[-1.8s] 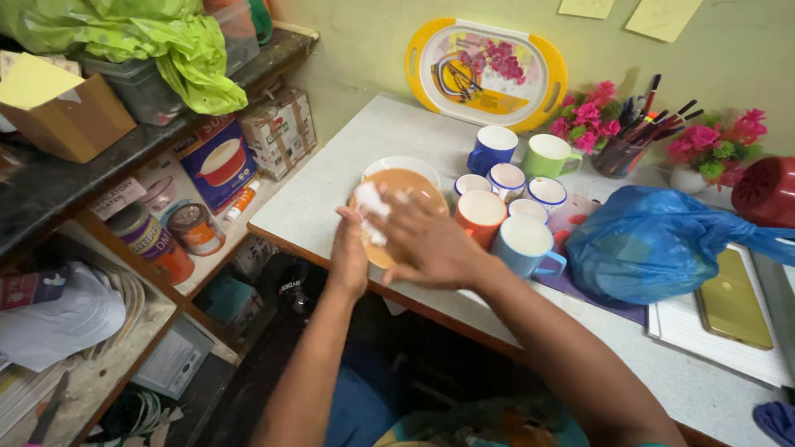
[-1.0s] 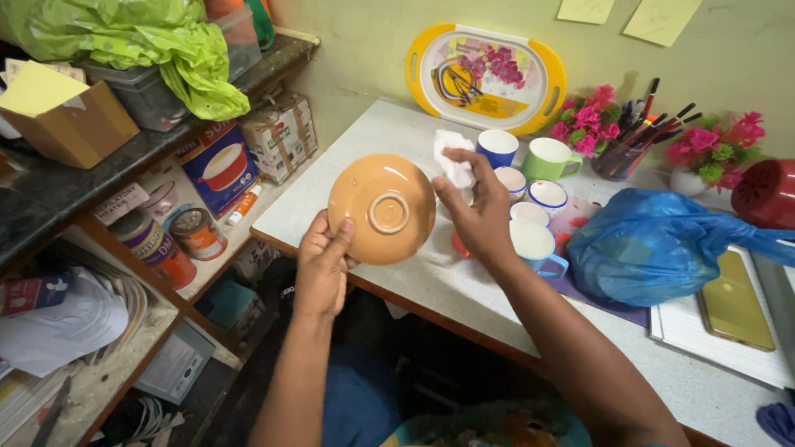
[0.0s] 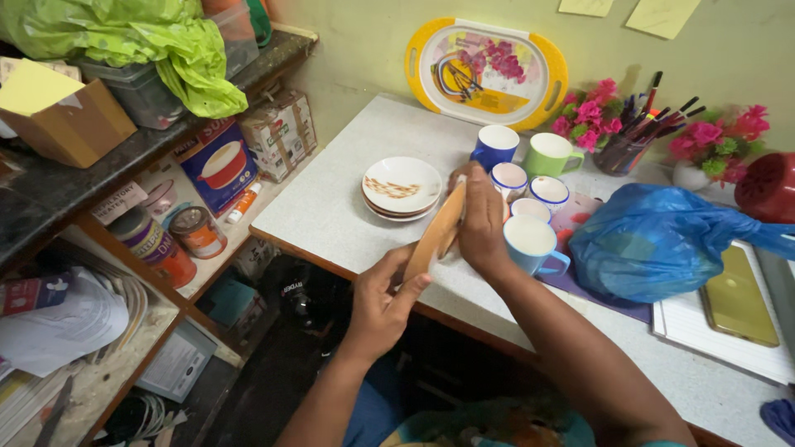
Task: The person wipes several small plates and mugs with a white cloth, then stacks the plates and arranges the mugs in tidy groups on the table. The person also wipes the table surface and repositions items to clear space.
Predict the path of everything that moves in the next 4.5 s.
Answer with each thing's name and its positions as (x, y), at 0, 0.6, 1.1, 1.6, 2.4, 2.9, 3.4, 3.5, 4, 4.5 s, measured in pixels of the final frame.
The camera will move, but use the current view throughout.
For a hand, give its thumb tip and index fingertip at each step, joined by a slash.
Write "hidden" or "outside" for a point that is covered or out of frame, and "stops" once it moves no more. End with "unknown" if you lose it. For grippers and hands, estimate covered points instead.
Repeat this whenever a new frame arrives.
orange saucer with cream stripes: (435, 233) (431, 253) (430, 248) (388, 226) (367, 219) (389, 199) (375, 212) (377, 211) (367, 228) (348, 211)
white cloth: (499, 201) (477, 200) (457, 199) (427, 209) (383, 222) (378, 231) (372, 240) (372, 241) (380, 185) hidden
left hand: (428, 274)/(426, 247) (439, 275)/(437, 271) (432, 269)/(432, 250) (356, 245)/(366, 221) (348, 236)/(350, 216) (360, 205)/(376, 190) (307, 230)/(376, 214) (309, 233)/(378, 218) (325, 237)/(367, 210) (292, 223)/(337, 196)
right hand: (475, 171)/(448, 186) (445, 220)/(448, 217) (465, 185)/(457, 198) (462, 175)/(461, 173) (396, 246)/(396, 237) (407, 220)/(411, 197) (379, 272)/(363, 260) (376, 275)/(353, 264) (372, 272)/(376, 195) (380, 245)/(392, 224)

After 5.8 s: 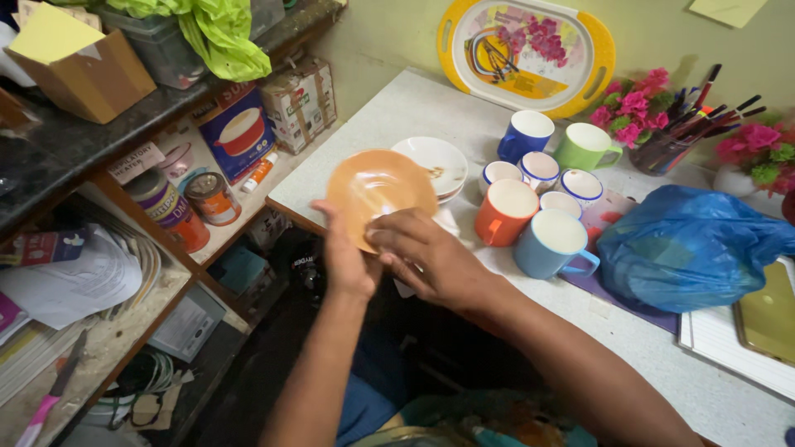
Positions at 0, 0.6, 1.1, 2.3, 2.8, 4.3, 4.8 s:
orange saucer with cream stripes: (381, 197) (339, 179) (348, 177) (350, 165) stops
white saucer with brown pattern: (434, 163) (434, 163) (434, 163) (434, 163) (434, 163) (372, 216) (426, 222)
white cloth: (445, 222) (434, 226) hidden hidden (414, 208) (425, 240) (378, 215)
left hand: (305, 200)/(371, 182) (302, 168)/(305, 161) (325, 163)/(316, 158) (386, 213)/(433, 216) (407, 202)/(408, 184) (315, 202)/(327, 198) (381, 245)/(388, 225)
right hand: (385, 264)/(376, 234) (431, 231)/(412, 211) (426, 210)/(428, 192) (412, 232)/(410, 210) (426, 228)/(431, 225) (425, 254)/(396, 227) (380, 271)/(366, 219)

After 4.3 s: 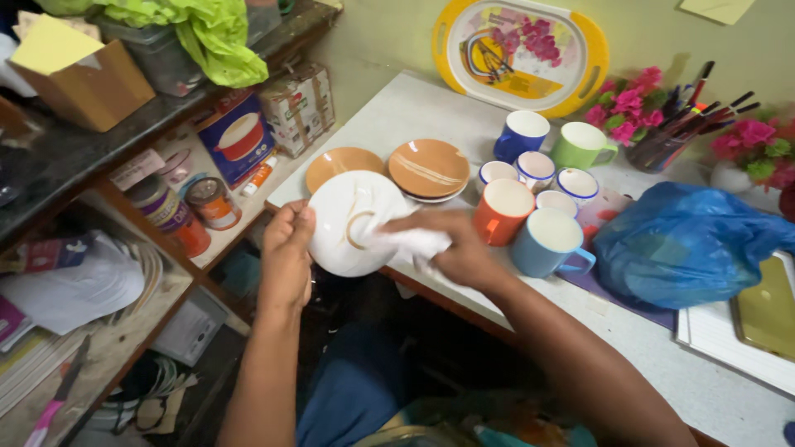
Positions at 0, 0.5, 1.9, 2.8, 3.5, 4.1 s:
white saucer with brown pattern: (356, 222) (417, 225) (370, 230) (386, 239) (334, 227) (344, 227)
white cloth: (416, 243) (369, 220) hidden (355, 207) (370, 221) (368, 222)
left hand: (308, 209)/(320, 204) (375, 249)/(382, 229) (313, 227)/(365, 209) (317, 248)/(371, 217) (282, 239)/(330, 199) (297, 243)/(345, 205)
right hand: (417, 257)/(387, 231) (372, 275)/(356, 224) (382, 286)/(344, 263) (364, 303)/(355, 223) (368, 284)/(371, 206) (363, 287)/(368, 208)

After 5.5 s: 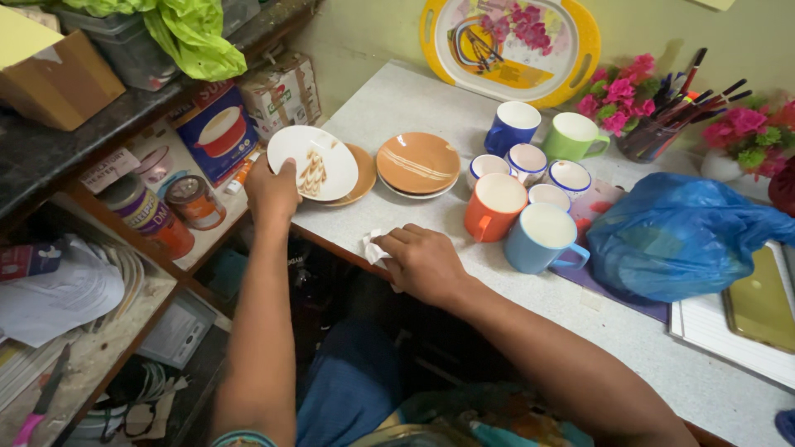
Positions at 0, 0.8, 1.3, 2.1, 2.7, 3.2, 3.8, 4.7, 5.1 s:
orange saucer with cream stripes: (417, 163) (417, 163) (417, 163) (431, 148) (429, 215) (426, 213) (396, 238) (328, 213) (400, 220)
white cloth: (376, 248) (368, 289) (406, 299) (414, 214) (384, 166) (369, 185) (376, 197) (385, 222) (470, 151)
left hand: (291, 161)/(286, 157) (317, 170)/(288, 151) (398, 163)/(376, 151) (404, 127)/(393, 120) (356, 210)/(375, 192) (340, 211)/(371, 196) (333, 215)/(360, 197) (274, 200)/(316, 172) (351, 218)/(371, 211)
right hand: (389, 262)/(378, 243) (374, 293)/(366, 289) (407, 260)/(401, 242) (429, 203)/(437, 191) (370, 262)/(374, 196) (364, 293)/(365, 231) (373, 294)/(372, 222) (412, 241)/(390, 215) (468, 150)/(471, 142)

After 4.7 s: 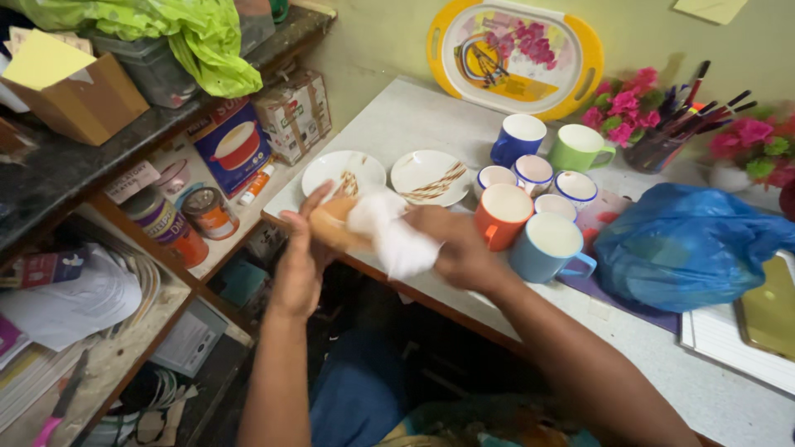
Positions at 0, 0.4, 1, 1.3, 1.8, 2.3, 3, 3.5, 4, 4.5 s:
orange saucer with cream stripes: (338, 223) (407, 230) (434, 218) (407, 245) (415, 258) (396, 184) (390, 217) (395, 202) (400, 223) (351, 212)
white cloth: (393, 232) (475, 164) (368, 226) (401, 176) (397, 206) (372, 211) (446, 144) (403, 164) (362, 224) (353, 236)
left hand: (287, 211)/(326, 184) (359, 228)/(379, 222) (391, 245)/(395, 226) (386, 236)/(398, 221) (402, 252)/(401, 223) (360, 228)/(365, 197) (359, 232)/(364, 197) (341, 207)/(350, 182) (327, 230)/(377, 203) (292, 225)/(329, 192)
right hand: (418, 251)/(397, 225) (472, 162)/(476, 155) (399, 260)/(375, 216) (420, 209)/(421, 164) (429, 234)/(420, 189) (404, 239)/(390, 196) (454, 183)/(462, 145) (422, 226)/(417, 193) (382, 304)/(362, 240) (376, 325)/(357, 242)

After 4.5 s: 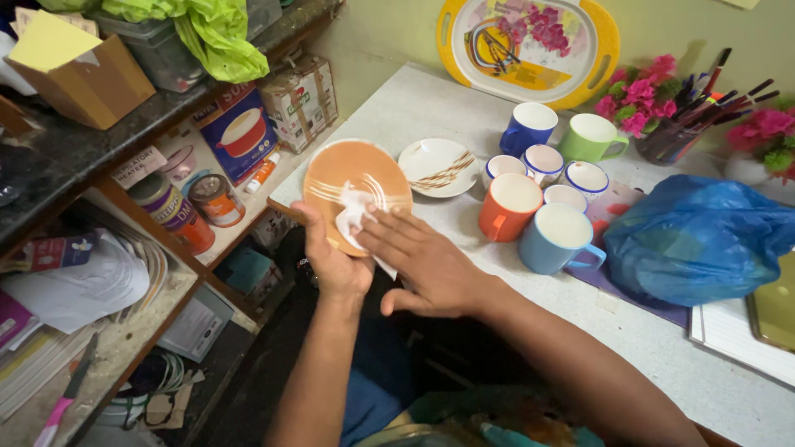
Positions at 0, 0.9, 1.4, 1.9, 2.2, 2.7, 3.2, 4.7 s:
orange saucer with cream stripes: (356, 196) (346, 195) (341, 153) (348, 158) (354, 160) (342, 159) stops
white saucer with brown pattern: (439, 168) (439, 168) (439, 168) (439, 168) (439, 168) (439, 168) (449, 171) (379, 198)
white cloth: (358, 221) (375, 209) (390, 237) (390, 245) (388, 248) (403, 249) (404, 246) (412, 190)
left hand: (296, 209)/(334, 176) (302, 203)/(319, 173) (305, 137)/(301, 136) (319, 148)/(309, 142) (328, 157)/(309, 146) (433, 177)/(411, 154) (432, 157)/(417, 144) (331, 209)/(346, 164)
right hand: (379, 312)/(361, 228) (389, 271)/(376, 218) (411, 263)/(387, 235) (408, 264)/(385, 239) (409, 268)/(382, 238) (410, 264)/(401, 242) (412, 261)/(402, 239) (366, 281)/(379, 195)

